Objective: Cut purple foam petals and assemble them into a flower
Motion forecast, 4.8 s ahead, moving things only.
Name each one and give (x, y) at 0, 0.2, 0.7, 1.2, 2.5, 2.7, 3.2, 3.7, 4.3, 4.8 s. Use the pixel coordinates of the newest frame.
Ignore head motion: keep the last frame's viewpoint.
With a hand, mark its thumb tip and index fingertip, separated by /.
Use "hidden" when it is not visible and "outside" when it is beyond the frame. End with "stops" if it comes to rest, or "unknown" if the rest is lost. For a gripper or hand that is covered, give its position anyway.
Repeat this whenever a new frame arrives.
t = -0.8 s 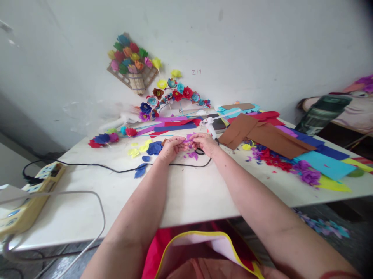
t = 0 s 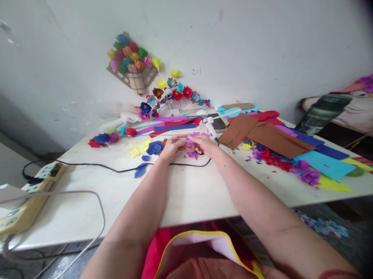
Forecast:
left hand: (186, 142)/(187, 137) (186, 143)/(187, 137) (190, 139)/(187, 145) (189, 140)/(185, 144) (189, 145)/(188, 139) (189, 144)/(188, 142) (186, 141)/(184, 140) stops
right hand: (186, 138)/(193, 143) (186, 140)/(194, 143) (189, 142)/(193, 144) (188, 141)/(193, 144) (191, 141)/(193, 142) (190, 139)/(191, 142) (186, 141)/(189, 141) (186, 140)/(191, 143) (185, 138)/(191, 142) (197, 138)/(197, 139)

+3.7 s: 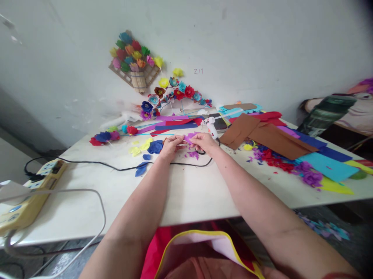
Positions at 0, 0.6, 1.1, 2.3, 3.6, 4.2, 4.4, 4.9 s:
black-handled scissors: (199, 149) (199, 149) (199, 149) hidden (190, 142) stops
purple foam petal piece: (188, 139) (187, 137) (184, 136) (180, 133) stops
right hand: (187, 140)/(192, 142) (187, 138)/(192, 142) (198, 138)/(198, 139) unknown

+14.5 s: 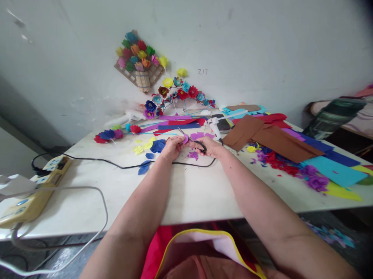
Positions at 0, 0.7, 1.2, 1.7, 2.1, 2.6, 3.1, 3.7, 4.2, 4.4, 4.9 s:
black-handled scissors: (194, 141) (193, 141) (193, 141) (195, 142) (195, 142) (194, 149) stops
left hand: (185, 138)/(183, 138) (185, 136)/(182, 137) (185, 136)/(182, 138) (183, 134)/(180, 137) (185, 134)/(184, 138) (188, 137)/(186, 139) (191, 138)/(189, 141) (192, 139)/(190, 142) (194, 142)/(192, 139) (193, 142)/(190, 137) (191, 140)/(187, 134)
right hand: (188, 146)/(193, 149) (188, 142)/(191, 149) (187, 146)/(194, 148) (190, 147)/(195, 148) (194, 148)/(198, 147) (196, 150)/(197, 148) (192, 139)/(195, 144) (193, 142)/(194, 146) stops

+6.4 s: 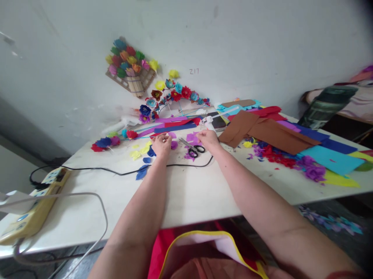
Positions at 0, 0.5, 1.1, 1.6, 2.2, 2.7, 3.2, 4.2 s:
purple foam petal piece: (172, 136) (174, 144) hidden hidden hidden hidden hidden hidden
left hand: (170, 137)/(170, 139) (170, 142)/(169, 142) (180, 142)/(180, 139) (183, 141)/(183, 140) (187, 139)/(183, 141) (189, 142)/(184, 144) (189, 143)/(184, 143) (185, 142)/(184, 140)
right hand: (197, 136)/(195, 140) (202, 138)/(199, 138) (200, 142)/(198, 142) (199, 136)/(197, 136) (189, 139)/(191, 139) (188, 141)/(192, 142) (190, 142)/(192, 142) (191, 141)/(190, 139)

